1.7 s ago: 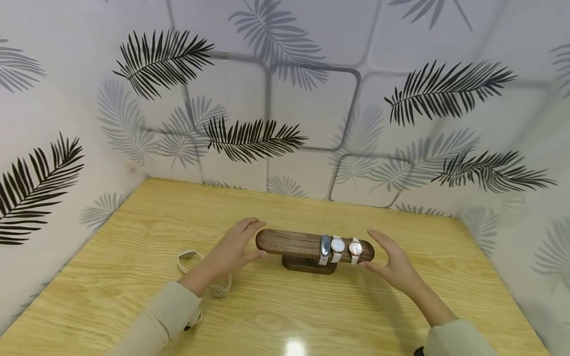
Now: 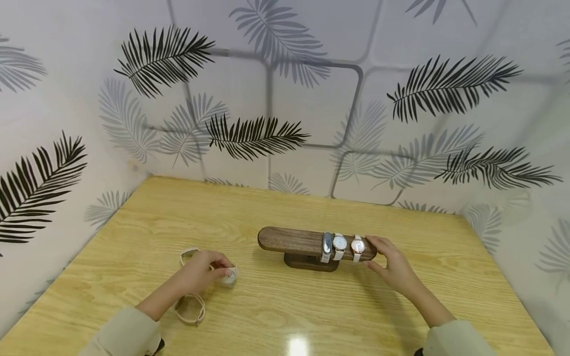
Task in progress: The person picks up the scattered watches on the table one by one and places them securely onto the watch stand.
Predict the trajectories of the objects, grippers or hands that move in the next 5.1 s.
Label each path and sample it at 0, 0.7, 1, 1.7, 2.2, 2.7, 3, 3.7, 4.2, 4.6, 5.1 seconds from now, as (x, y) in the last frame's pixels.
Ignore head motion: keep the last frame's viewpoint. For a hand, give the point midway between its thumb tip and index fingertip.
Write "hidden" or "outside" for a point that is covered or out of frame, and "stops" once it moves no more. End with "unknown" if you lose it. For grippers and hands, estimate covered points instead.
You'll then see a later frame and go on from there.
cream-strap round watch: (229, 276) (253, 254) (256, 245) (253, 230) (262, 233) (261, 235) (261, 235) (266, 237) (270, 237) (273, 237) (278, 238)
left hand: (238, 264) (256, 242) (258, 234) (255, 222) (262, 218) (267, 231) (267, 233) (273, 236) (277, 233) (280, 234) (285, 235)

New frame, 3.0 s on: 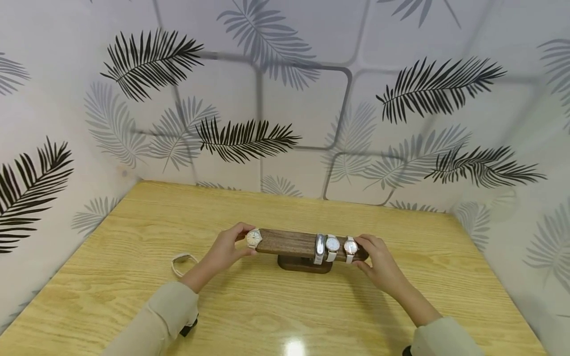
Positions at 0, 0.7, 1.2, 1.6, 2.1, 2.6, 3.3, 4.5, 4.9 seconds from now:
cream-strap round watch: (254, 238) (259, 240) (262, 240) (266, 240) (271, 240) (274, 241) (284, 243) (298, 243) (297, 243)
left hand: (260, 235) (265, 238) (269, 236) (273, 237) (278, 237) (281, 238) (290, 240) (304, 240) (296, 234)

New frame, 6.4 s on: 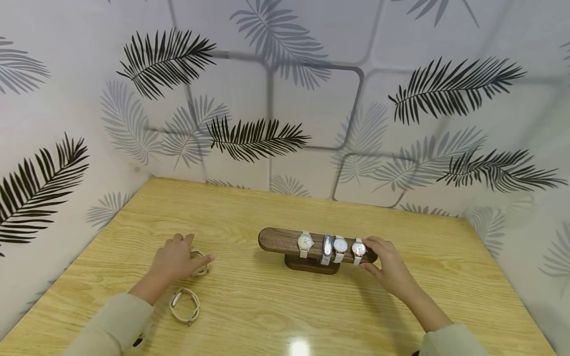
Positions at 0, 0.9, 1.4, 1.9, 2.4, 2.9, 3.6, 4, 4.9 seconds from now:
cream-strap round watch: (199, 264) (202, 269) (207, 268) (220, 236) (236, 238) (254, 237) (260, 237) (260, 238) (270, 238)
left hand: (211, 241) (212, 254) (219, 242) (232, 231) (249, 232) (265, 232) (266, 233) (267, 234) (277, 236)

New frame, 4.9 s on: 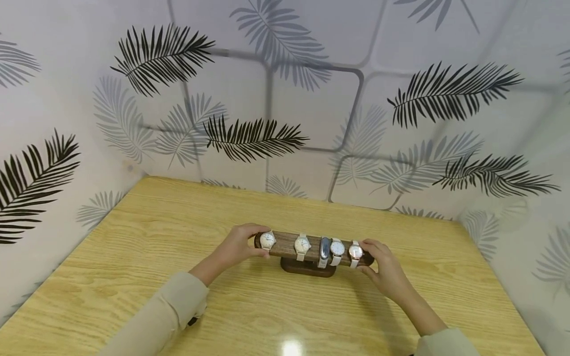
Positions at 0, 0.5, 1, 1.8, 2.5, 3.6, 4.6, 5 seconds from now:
cream-strap round watch: (267, 240) (268, 240) (269, 240) (282, 244) stops
left hand: (273, 238) (272, 238) (272, 238) (285, 240) (286, 240) (227, 258) (189, 292) (188, 294)

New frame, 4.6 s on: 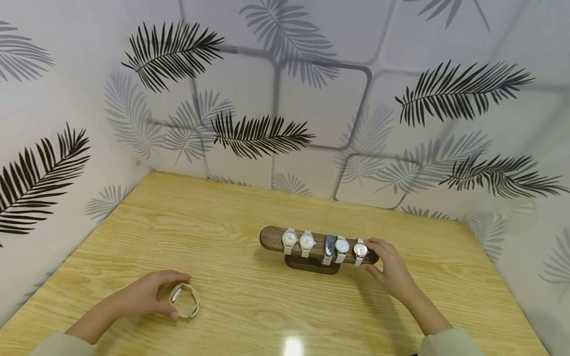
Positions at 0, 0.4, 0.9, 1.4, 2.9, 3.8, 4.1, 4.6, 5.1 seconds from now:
cream-strap round watch: (184, 302) (184, 301) (193, 292) (200, 280) (237, 247) (252, 233) (258, 233) (262, 234) hidden
left hand: (196, 286) (194, 288) (198, 281) (206, 270) (247, 241) (262, 231) (267, 229) (269, 229) unknown

